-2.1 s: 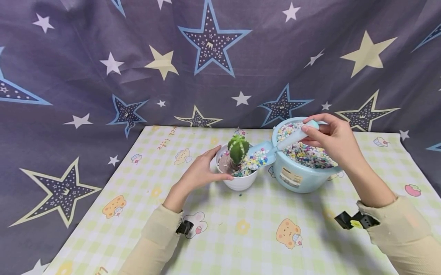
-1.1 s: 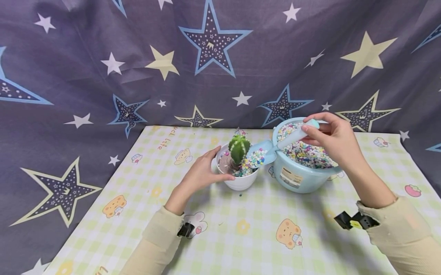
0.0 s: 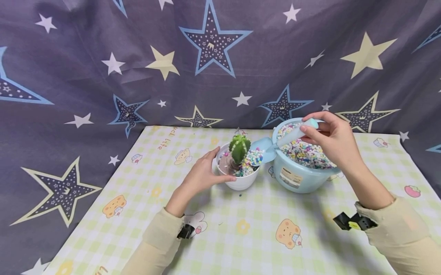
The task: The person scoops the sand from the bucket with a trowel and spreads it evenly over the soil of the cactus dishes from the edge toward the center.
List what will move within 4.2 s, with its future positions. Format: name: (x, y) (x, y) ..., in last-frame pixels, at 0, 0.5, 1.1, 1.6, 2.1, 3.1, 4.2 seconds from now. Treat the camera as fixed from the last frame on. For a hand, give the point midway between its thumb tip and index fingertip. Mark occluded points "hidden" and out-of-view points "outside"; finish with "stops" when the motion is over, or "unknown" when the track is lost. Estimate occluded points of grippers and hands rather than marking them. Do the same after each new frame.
light blue plastic trowel: (279, 144) (278, 142) (278, 141) (278, 137) (302, 127) (365, 149) (354, 160)
right hand: (296, 123) (294, 124) (290, 126) (292, 126) (324, 118) (403, 134) (387, 149)

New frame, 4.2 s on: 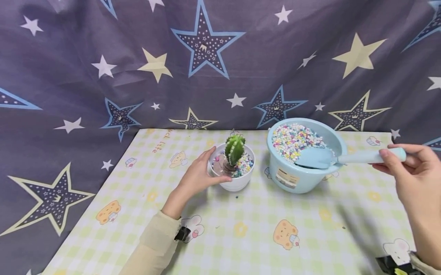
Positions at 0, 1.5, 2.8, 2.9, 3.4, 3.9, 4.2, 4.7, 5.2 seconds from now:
light blue plastic trowel: (348, 159) (337, 157) (335, 152) (333, 152) (318, 151) (306, 152) (302, 152) (294, 153) (289, 154)
right hand: (379, 148) (363, 153) (371, 150) (368, 150) (353, 147) (336, 146) (331, 145) (324, 143) (318, 143)

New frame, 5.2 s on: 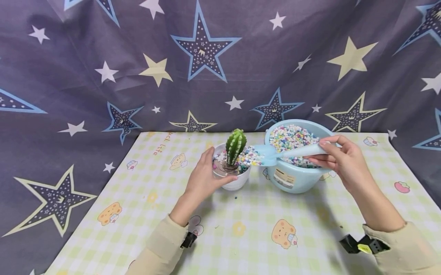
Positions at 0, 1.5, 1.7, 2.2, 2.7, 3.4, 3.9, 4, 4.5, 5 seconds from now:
light blue plastic trowel: (285, 154) (275, 156) (274, 156) (272, 156) (271, 156) stops
right hand: (312, 143) (298, 143) (296, 143) (294, 143) (292, 142) (288, 142) (285, 142) stops

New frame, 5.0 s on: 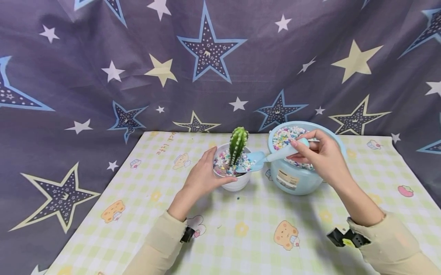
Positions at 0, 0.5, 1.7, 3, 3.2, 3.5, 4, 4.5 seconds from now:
light blue plastic trowel: (271, 157) (270, 156) (270, 152) (318, 137) (330, 139) (348, 145) (370, 144) (359, 149)
right hand: (288, 142) (285, 141) (282, 136) (346, 124) (359, 125) (380, 126) (395, 118) (383, 127)

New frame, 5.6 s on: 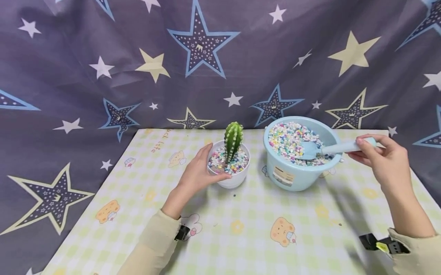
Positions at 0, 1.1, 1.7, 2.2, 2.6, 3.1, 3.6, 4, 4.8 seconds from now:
light blue plastic trowel: (332, 149) (332, 149) (329, 146) (323, 143) (314, 143) (302, 146) (297, 147) (293, 147) (286, 147)
right hand: (348, 138) (365, 145) (364, 141) (358, 138) (346, 137) (331, 140) (325, 139) (320, 137) (311, 135)

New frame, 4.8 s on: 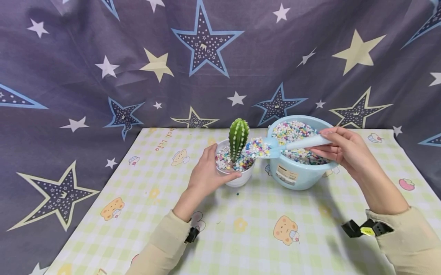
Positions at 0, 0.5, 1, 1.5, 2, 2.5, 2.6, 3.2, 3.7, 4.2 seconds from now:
light blue plastic trowel: (289, 146) (287, 147) (284, 149) (281, 149) (279, 150) (279, 150) (279, 150) (277, 152) stops
right hand: (315, 134) (311, 134) (307, 135) (304, 135) (301, 135) (301, 135) (301, 135) (297, 137) stops

